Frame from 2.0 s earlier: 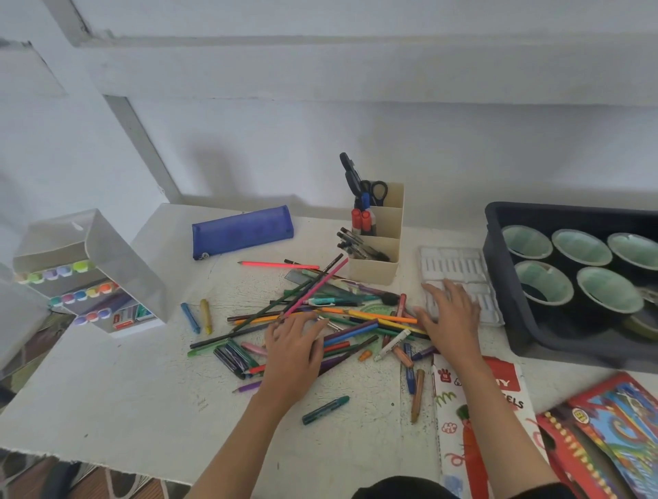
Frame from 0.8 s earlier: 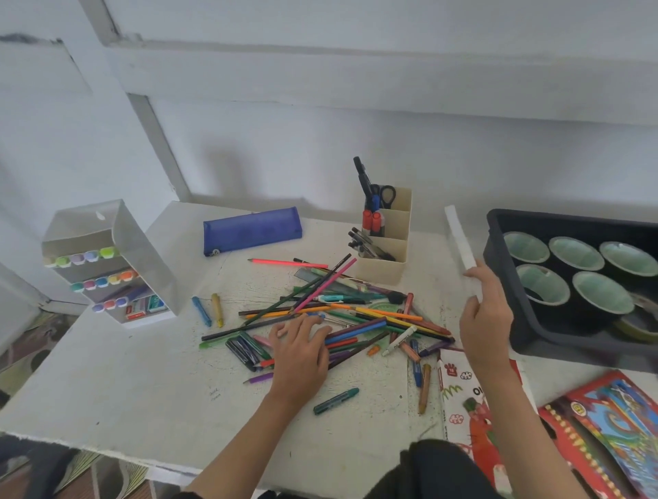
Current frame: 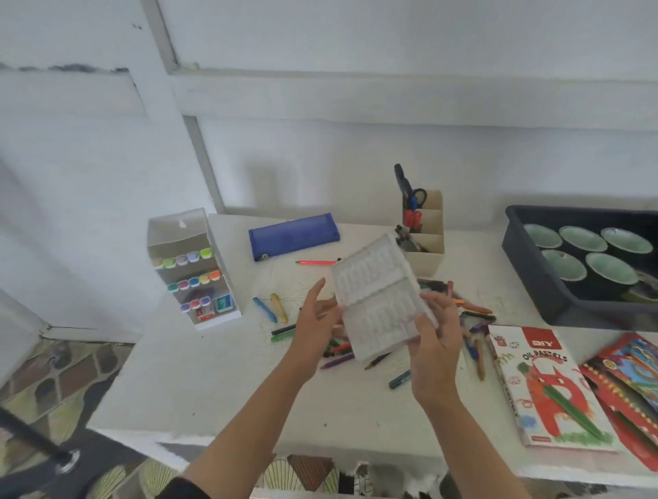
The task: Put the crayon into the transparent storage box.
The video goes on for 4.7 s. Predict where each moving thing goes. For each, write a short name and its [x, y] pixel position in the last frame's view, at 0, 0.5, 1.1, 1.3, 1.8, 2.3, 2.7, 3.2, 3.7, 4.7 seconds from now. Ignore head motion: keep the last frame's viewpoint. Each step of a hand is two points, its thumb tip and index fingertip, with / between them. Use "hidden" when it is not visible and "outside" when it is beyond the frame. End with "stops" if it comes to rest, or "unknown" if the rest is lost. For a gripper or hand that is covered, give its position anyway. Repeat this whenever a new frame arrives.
clear plastic crayon tray: [380, 298] [238, 381] [224, 389] stops
light blue crayon: [265, 310] [265, 310] [265, 310] [258, 307] [231, 333] [227, 365] [208, 372] stops
yellow crayon: [279, 308] [279, 308] [279, 308] [279, 308] [279, 308] [279, 308] [271, 311] [260, 315] [238, 318] [229, 364]
left hand: [343, 300]/[324, 278] [213, 375]/[201, 352] [190, 374]/[182, 341] [193, 375]/[181, 339] [191, 375]/[182, 340] [187, 374]/[183, 340] stops
right hand: [413, 309]/[417, 298] [275, 385]/[273, 363] [266, 310]/[269, 306] [266, 305]/[274, 302] [253, 306]/[256, 298] [245, 338]/[239, 320] [263, 307]/[269, 298] [266, 309]/[277, 308] [249, 304]/[248, 303] [266, 318]/[272, 319]

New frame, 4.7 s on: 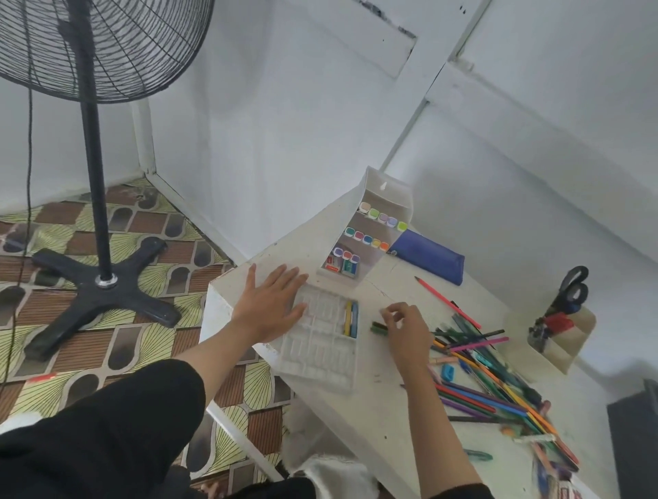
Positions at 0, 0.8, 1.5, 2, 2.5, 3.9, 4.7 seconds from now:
green crayon: [378, 330] [350, 307] [339, 317] [348, 328] stops
black crayon: hidden [407, 359] [407, 359] [403, 346] [379, 315] [345, 326] [345, 326]
dark gray crayon: hidden hidden [410, 357] hidden hidden [408, 348] [338, 334]
left hand: [305, 301]/[305, 268] [305, 302]/[304, 270] [303, 303]/[304, 268] [312, 310]/[316, 272] [317, 316]/[318, 276] [317, 326]/[315, 277] [317, 331]/[318, 278]
right hand: [382, 308]/[385, 312] [345, 305]/[351, 310] [347, 307]/[350, 310] [391, 344]/[397, 336] [372, 319]/[371, 308] [407, 345]/[412, 354] [352, 339]/[339, 325]

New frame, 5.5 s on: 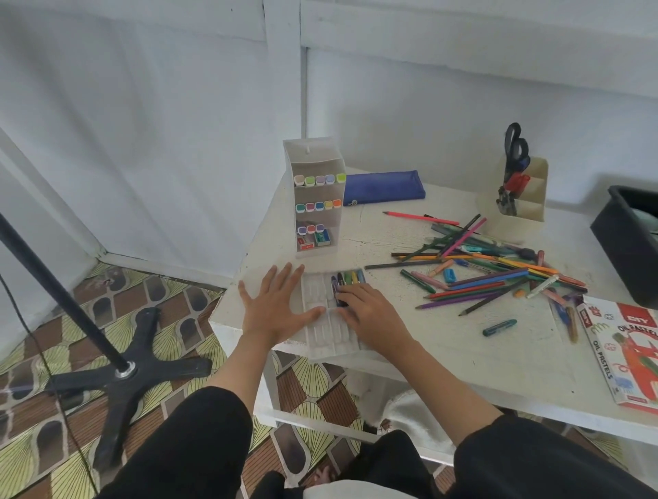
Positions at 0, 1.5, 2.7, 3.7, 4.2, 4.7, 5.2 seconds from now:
dark gray crayon: [336, 288] [363, 292] stops
dark green crayon: [416, 281] [409, 269] [334, 287] [364, 295] stops
pink crayon: [430, 281] [430, 281] [430, 281] [418, 279] [382, 272] [332, 292] [362, 295]
right hand: [338, 308]/[339, 301] [403, 268]/[406, 262] [353, 301]/[332, 294] [415, 273]/[419, 272] [370, 274]/[368, 265] [342, 301]/[323, 287] [346, 297]/[331, 275]

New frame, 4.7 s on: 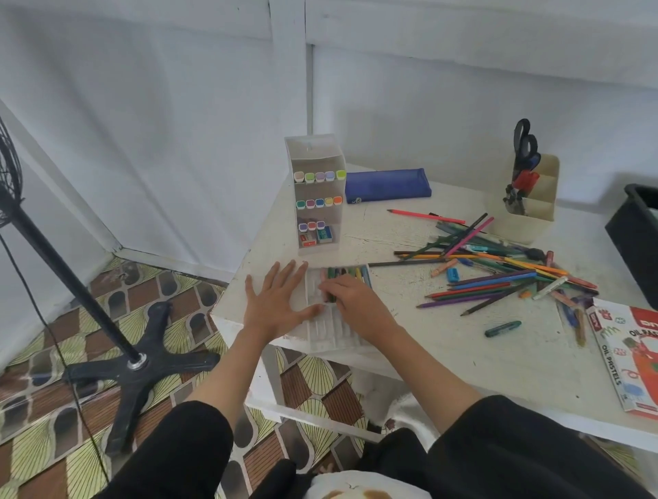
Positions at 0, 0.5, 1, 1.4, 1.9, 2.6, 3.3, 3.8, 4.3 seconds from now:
pink crayon: [325, 287] [343, 286] stops
teal crayon: [503, 328] [503, 328] [503, 328] [505, 330] [406, 298] [341, 284] stops
light orange crayon: [444, 268] [444, 268] [444, 268] [444, 268] [444, 268] [444, 268] [444, 268] [419, 266] [391, 264]
left hand: [323, 304]/[305, 259] [324, 303]/[306, 259] [344, 297]/[321, 257] [343, 302]/[329, 262] [347, 302]/[325, 261] stops
right hand: [342, 298]/[323, 284] [346, 294]/[330, 271] [492, 329]/[496, 308] [481, 329]/[524, 313] [387, 312]/[408, 273] [339, 297]/[338, 259] [344, 287]/[341, 268] [437, 275]/[432, 270] [394, 245]/[393, 247]

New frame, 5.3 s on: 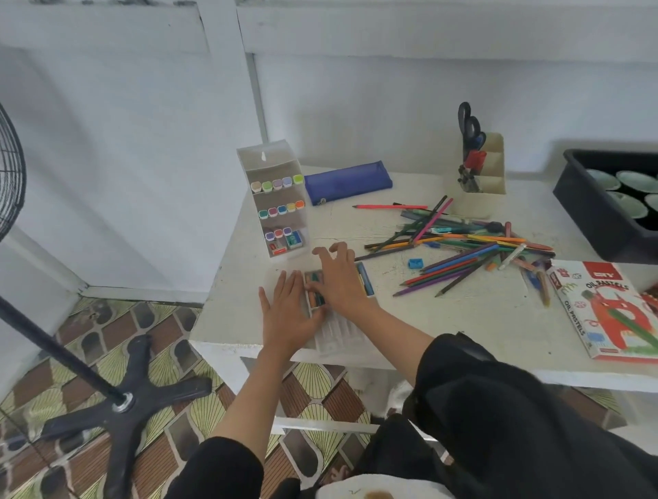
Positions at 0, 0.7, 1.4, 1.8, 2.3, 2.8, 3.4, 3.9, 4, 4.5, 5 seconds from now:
clear plastic crayon tray: [337, 314] [337, 314] [337, 314] [337, 314] [337, 314] [337, 314] [341, 307] [354, 304] stops
light orange crayon: [311, 295] [325, 285] stops
ochre brown crayon: [544, 288] [544, 288] [544, 288] [550, 290] [558, 293] [442, 304] [376, 314] [392, 309] stops
white crayon: [511, 256] [511, 256] [511, 256] [511, 256] [511, 256] [511, 256] [511, 256] [511, 256] [511, 256] [507, 261] [490, 268]
left hand: [325, 303]/[299, 268] [405, 302]/[404, 284] [494, 306]/[482, 278] [497, 305]/[481, 281] [468, 304]/[471, 294] [349, 285]/[361, 276] [313, 289]/[301, 266] [322, 288]/[306, 266] stops
right hand: [306, 279]/[317, 247] [487, 281]/[477, 275] [535, 296]/[550, 277] [559, 273]/[566, 278] [579, 284]/[576, 279] [449, 292]/[448, 288] [371, 309]/[374, 280] [420, 281]/[421, 272] [468, 272]/[465, 267] [519, 259]/[513, 250] [489, 271]/[492, 269]

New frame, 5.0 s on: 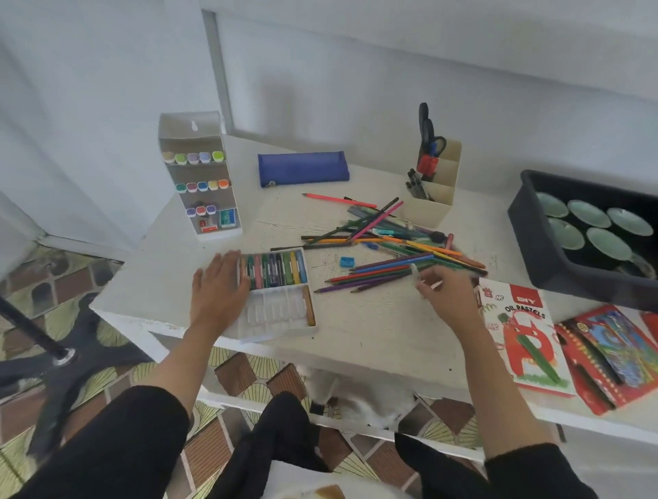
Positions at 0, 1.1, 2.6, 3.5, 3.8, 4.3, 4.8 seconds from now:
white crayon: [416, 277] [308, 304] stops
dark blue crayon: [457, 291] [457, 291] [397, 285] [303, 307] stops
peach crayon: [450, 279] [450, 279] [450, 279] [450, 279] [450, 279] [444, 276] [429, 292]
left hand: [242, 274]/[234, 248] [254, 276]/[239, 251] stops
right hand: [413, 280]/[417, 279] [305, 294]/[323, 294] [407, 275]/[415, 262] [298, 299]/[304, 281] [352, 278]/[355, 268] [443, 276]/[451, 270] [421, 286]/[422, 266]

